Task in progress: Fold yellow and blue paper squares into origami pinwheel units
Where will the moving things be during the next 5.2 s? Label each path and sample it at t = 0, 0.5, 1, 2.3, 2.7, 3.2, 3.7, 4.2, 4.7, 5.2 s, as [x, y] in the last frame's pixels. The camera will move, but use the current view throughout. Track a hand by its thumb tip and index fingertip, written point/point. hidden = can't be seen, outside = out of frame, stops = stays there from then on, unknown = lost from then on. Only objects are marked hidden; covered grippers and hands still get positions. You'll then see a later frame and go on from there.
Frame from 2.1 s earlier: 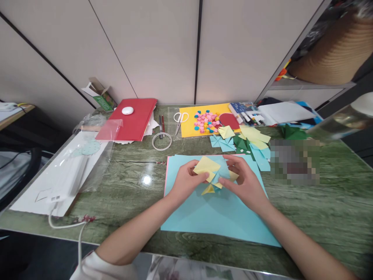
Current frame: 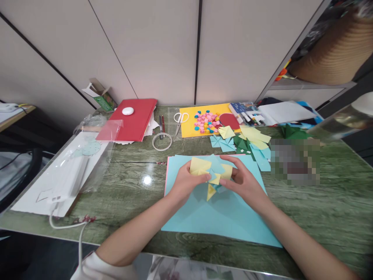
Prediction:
yellow and blue origami assembly: [212, 175] [212, 175] [212, 177] [213, 181] [211, 200] [210, 186] [211, 186] [211, 190] [211, 183] [213, 188]
large light blue paper sheet: [217, 199] [217, 199] [217, 199] [217, 199] [217, 199] [217, 199] [217, 199] [218, 203] [220, 207] [220, 207]
left hand: [215, 175]/[210, 164] [216, 176]/[211, 163] [217, 177]/[211, 168] [216, 180]/[209, 169] [220, 205]/[206, 195] [219, 184]/[219, 182] [219, 184]/[217, 183] [216, 194]/[216, 184] [220, 182]/[215, 178] [219, 182]/[213, 179]
right hand: [223, 179]/[223, 159] [223, 179]/[223, 159] [222, 180]/[222, 162] [222, 181]/[220, 161] [222, 197]/[212, 171] [223, 181]/[220, 160] [224, 183]/[221, 162] [221, 191]/[213, 169] [223, 180]/[223, 159] [222, 180]/[220, 176]

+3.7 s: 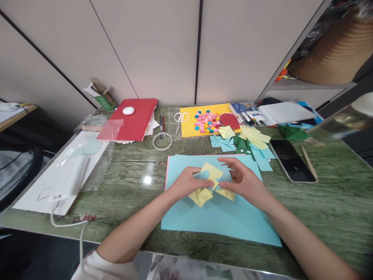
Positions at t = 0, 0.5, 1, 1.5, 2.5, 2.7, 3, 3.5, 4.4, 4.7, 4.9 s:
yellow and blue origami assembly: [210, 185] [211, 189] [211, 182] [212, 187] [210, 176] [210, 175] [210, 174] [212, 173] [214, 175] stops
large light blue paper sheet: [217, 198] [218, 202] [220, 206] stops
left hand: [218, 183]/[217, 182] [216, 193]/[216, 183] [220, 181]/[215, 177] [219, 181]/[213, 178] [210, 169]/[205, 168] [210, 168]/[206, 168] [210, 169]/[207, 165] [212, 170]/[207, 166] [216, 178]/[212, 165] [213, 177]/[212, 170] [214, 179]/[216, 172]
right hand: [223, 182]/[221, 161] [221, 190]/[213, 168] [223, 179]/[223, 158] [222, 179]/[220, 175] [224, 179]/[222, 168] [227, 176]/[224, 165] [228, 176]/[224, 163] [229, 172]/[228, 157] [228, 175]/[228, 159] [223, 179]/[222, 161] [225, 179]/[222, 161]

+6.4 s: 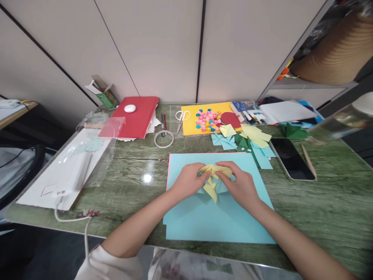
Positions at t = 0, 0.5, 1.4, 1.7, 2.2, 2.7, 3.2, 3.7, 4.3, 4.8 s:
left hand: [212, 172]/[209, 179] [211, 171]/[209, 178] [212, 173]/[212, 175] [209, 176]/[214, 169] [209, 171]/[209, 171] [208, 170]/[207, 171] [209, 170]/[207, 169] [209, 170]/[206, 169] stops
right hand: [222, 172]/[220, 166] [221, 174]/[216, 172] [224, 177]/[218, 180] [225, 176]/[218, 178] [224, 176]/[217, 177] [221, 178]/[214, 179] [220, 178]/[215, 170] [220, 178]/[216, 172] [221, 177]/[216, 175] [220, 178]/[216, 178]

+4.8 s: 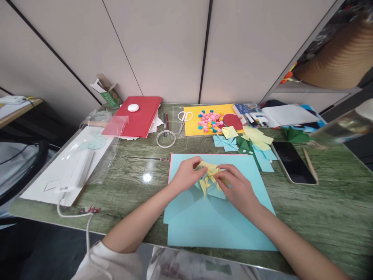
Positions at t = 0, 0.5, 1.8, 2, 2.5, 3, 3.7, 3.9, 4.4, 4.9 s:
left hand: [208, 169]/[206, 171] [210, 172]/[207, 174] [207, 173]/[214, 172] [208, 174]/[215, 172] [209, 174]/[214, 169] [212, 172]/[214, 169] [215, 173]/[214, 171] [216, 174]/[214, 171] [217, 172]/[214, 171] [210, 171]/[213, 164]
right hand: [222, 179]/[218, 179] [223, 180]/[217, 182] [218, 185]/[212, 186] [220, 181]/[214, 182] [223, 176]/[222, 167] [226, 175]/[221, 170] [227, 175]/[222, 170] [227, 175]/[223, 171] [228, 175]/[222, 171] [225, 178]/[220, 174]

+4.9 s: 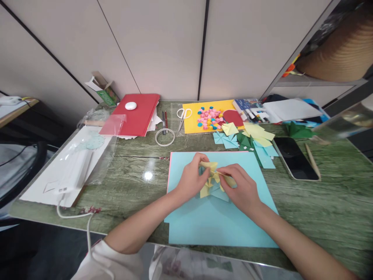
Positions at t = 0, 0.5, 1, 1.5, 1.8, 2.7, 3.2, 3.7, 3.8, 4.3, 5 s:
yellow and blue origami assembly: [213, 180] [215, 177] [215, 177] [216, 178] [216, 178] [216, 178] [218, 176] [219, 174] [219, 174] [218, 172] [217, 179]
left hand: [210, 169]/[213, 162] [211, 170]/[219, 169] [211, 171]/[217, 172] [212, 173]/[219, 174] [212, 173]/[218, 174] [211, 173]/[217, 174] [212, 173]/[221, 173] [213, 176]/[223, 175] [213, 176]/[223, 175] [215, 174]/[221, 164] [215, 174]/[222, 169]
right hand: [226, 176]/[220, 172] [228, 174]/[223, 170] [227, 174]/[222, 171] [228, 173]/[224, 169] [228, 173]/[224, 168] [224, 174]/[220, 173] [229, 178]/[224, 177] [230, 179]/[225, 179] [230, 179]/[225, 179] [227, 179]/[223, 177] [231, 175]/[222, 175]

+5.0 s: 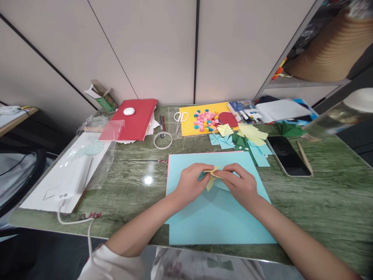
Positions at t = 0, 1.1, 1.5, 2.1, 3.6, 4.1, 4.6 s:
left hand: [211, 174]/[217, 169] [219, 190]/[221, 186] [216, 186]/[222, 185] [215, 185]/[223, 184] [214, 177]/[216, 174] [212, 173]/[214, 172] [212, 170]/[212, 166]
right hand: [226, 174]/[217, 175] [237, 190]/[230, 184] unknown

